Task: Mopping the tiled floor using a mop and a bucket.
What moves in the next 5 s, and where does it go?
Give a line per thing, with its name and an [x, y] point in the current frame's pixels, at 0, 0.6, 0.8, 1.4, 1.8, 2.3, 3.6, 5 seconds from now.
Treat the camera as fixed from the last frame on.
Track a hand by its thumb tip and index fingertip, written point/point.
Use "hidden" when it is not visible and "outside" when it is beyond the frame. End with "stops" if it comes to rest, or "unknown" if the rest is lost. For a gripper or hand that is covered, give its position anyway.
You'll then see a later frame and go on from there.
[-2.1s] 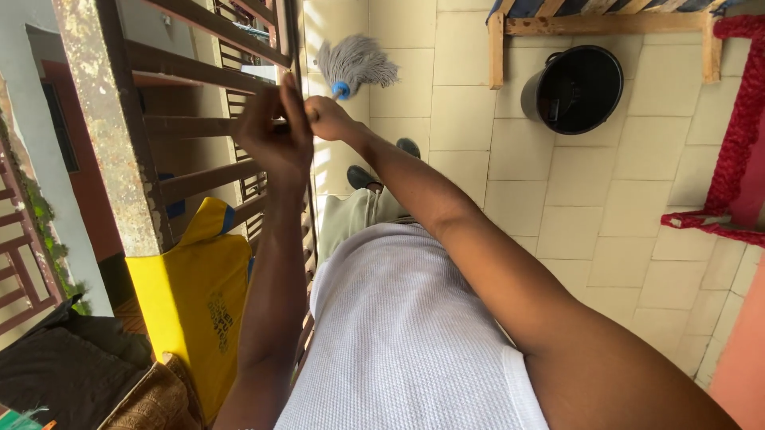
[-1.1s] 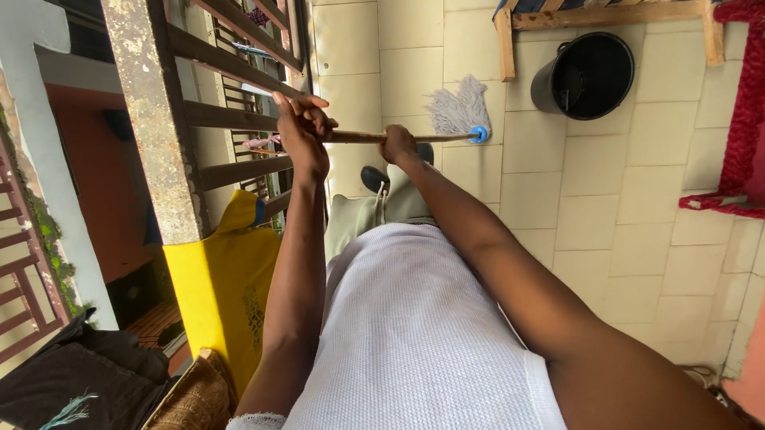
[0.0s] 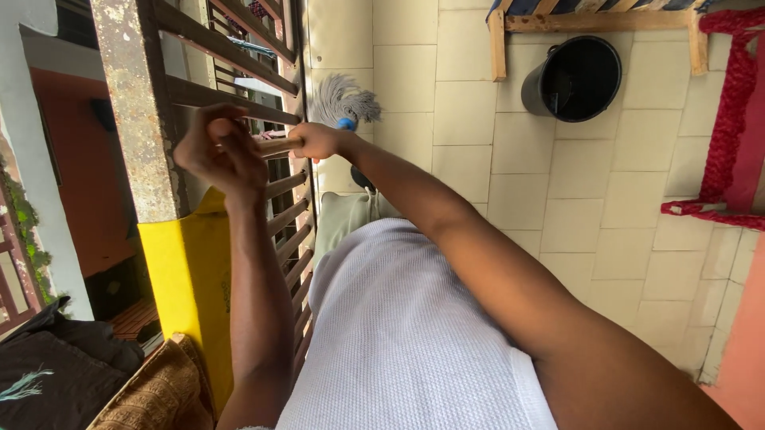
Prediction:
grey string mop with wooden handle: [345, 123] [462, 126] [476, 152] [386, 122] [344, 118] [439, 119] [389, 115] [509, 150]
left hand: [217, 114]/[244, 112] [252, 106]/[287, 97] [260, 96]/[317, 96] [239, 76]/[308, 101] [256, 92]/[269, 109] [237, 114]/[250, 130] [287, 71]/[326, 105] [349, 91]/[382, 117]
right hand: [292, 156]/[303, 151] [359, 141]/[370, 137] [369, 145]/[382, 145] [323, 121]/[327, 126] [294, 143]/[300, 140] [341, 147]/[340, 142] [323, 120]/[330, 124] [416, 144]/[417, 140]

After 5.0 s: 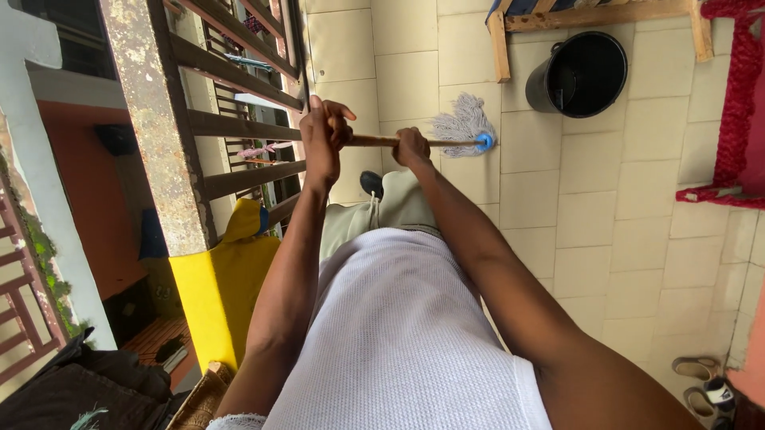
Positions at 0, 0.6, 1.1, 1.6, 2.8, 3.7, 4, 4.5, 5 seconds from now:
grey string mop with wooden handle: [483, 142] [400, 45] [365, 113] [433, 149] [316, 138] [467, 153] [440, 160] [324, 165] [362, 165]
left hand: [309, 98]/[347, 121] [350, 109]/[372, 132] [237, 91]/[255, 103] [218, 90]/[268, 87] [203, 183]/[217, 186] [298, 140]/[324, 155] [256, 158]/[294, 171] [281, 205]/[305, 212] [209, 225]/[227, 228]
right hand: [394, 145]/[395, 141] [362, 105]/[367, 102] [308, 138]/[316, 131] [348, 141]/[355, 137] [285, 177]/[284, 167] [375, 168]/[382, 158] [352, 174]/[360, 164] [299, 196]/[300, 185] [303, 205]/[304, 196]

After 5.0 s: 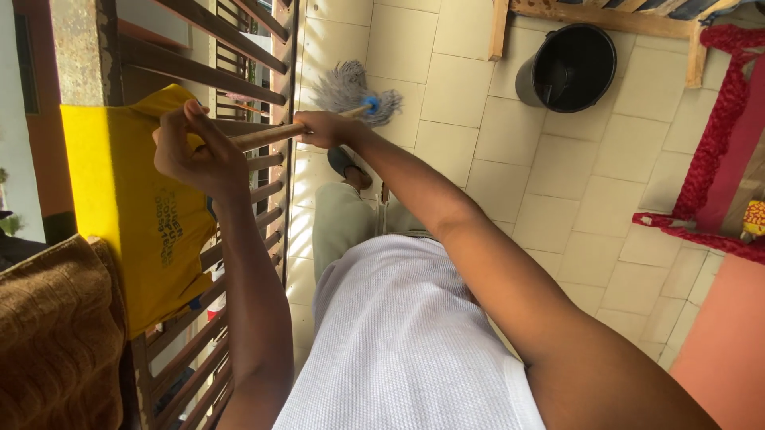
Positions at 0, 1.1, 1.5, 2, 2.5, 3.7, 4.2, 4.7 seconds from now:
grey string mop with wooden handle: [369, 105] [403, 143] [297, 97] [292, 130] [401, 153] [372, 65] [423, 151] [403, 156]
left hand: [184, 100]/[205, 115] [169, 24]/[223, 72] [100, 63]/[170, 99] [68, 50]/[98, 70] [120, 42]/[179, 62] [306, 64]/[334, 86] [168, 79]/[219, 77] [135, 57]/[229, 81]
right hand: [298, 139]/[302, 131] [327, 114]/[336, 111] [253, 86]/[267, 95] [235, 124]/[243, 122] [304, 127]/[314, 123] [327, 87]/[336, 81] [319, 130]/[330, 129] [323, 127]/[325, 128]

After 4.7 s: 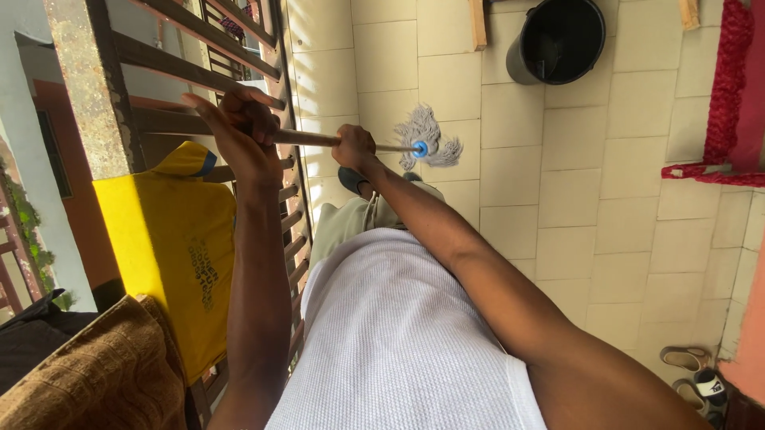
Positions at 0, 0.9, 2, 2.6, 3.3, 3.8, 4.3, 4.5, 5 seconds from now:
grey string mop with wooden handle: [418, 149] [317, 120] [438, 118] [463, 3] [504, 125] outside [472, 15] [477, 70] outside
left hand: [184, 104]/[260, 108] [118, 85]/[159, 105] outside/[311, 24] [441, 0]/[439, 35] outside outside outside outside outside
right hand: [338, 145]/[340, 145] [257, 142]/[269, 142] [366, 91]/[377, 105] [405, 50]/[414, 56] [425, 75]/[428, 77] outside/[429, 8] [408, 15]/[411, 27] [406, 45]/[410, 57] [414, 8]/[420, 10]

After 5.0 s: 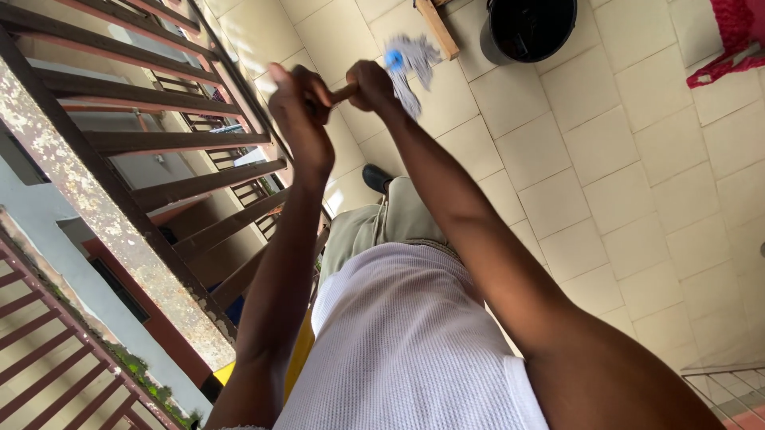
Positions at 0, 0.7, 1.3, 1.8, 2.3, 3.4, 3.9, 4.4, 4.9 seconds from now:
grey string mop with wooden handle: [394, 60] [445, 123] [459, 154] [376, 40] [446, 127] [402, 18] [453, 107] [477, 157] [399, 23]
left hand: [271, 74]/[320, 106] [295, 41]/[323, 74] [302, 56]/[342, 94] [345, 59]/[358, 95] [300, 41]/[315, 70] [374, 96]/[380, 122] [342, 23]/[357, 71] [305, 35]/[336, 75] [379, 86]/[383, 109]
right hand: [352, 89]/[359, 90] [363, 122]/[376, 124] [379, 136]/[385, 144] [336, 89]/[346, 89] [362, 123]/[372, 129] [354, 96]/[369, 93] [371, 109]/[380, 108] [376, 136]/[389, 145] [350, 95]/[364, 92]

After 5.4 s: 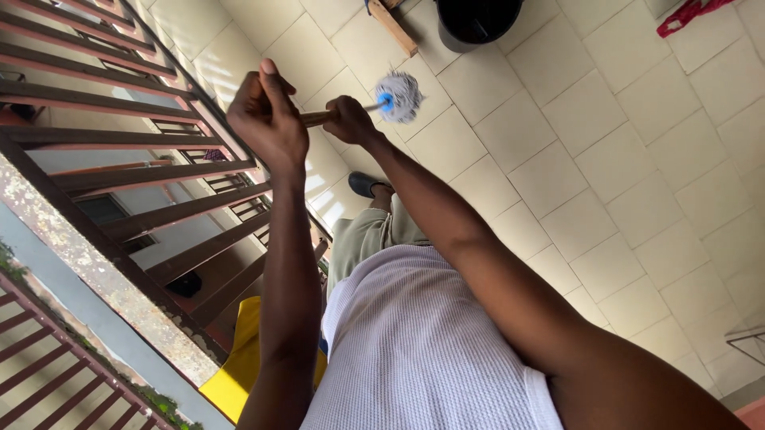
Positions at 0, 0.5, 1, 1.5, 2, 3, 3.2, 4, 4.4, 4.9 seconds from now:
grey string mop with wooden handle: [386, 104] [460, 171] [446, 135] [323, 26] [369, 80] [350, 68] [311, 38] [438, 147] [491, 199] [466, 175]
left hand: [264, 62]/[290, 96] [275, 95]/[302, 116] [212, 94]/[257, 110] [292, 90]/[308, 119] [213, 71]/[235, 105] [193, 77]/[253, 106] [278, 82]/[299, 109] [231, 85]/[261, 111] [312, 110]/[340, 130] [259, 83]/[297, 113]
right hand: [327, 122]/[339, 122] [365, 161]/[367, 162] [337, 128]/[349, 141] [297, 95]/[311, 93] [304, 120]/[310, 113] [297, 94]/[309, 96] [290, 96]/[300, 87] [342, 147]/[352, 145] [389, 177]/[396, 176] [361, 151]/[366, 156]

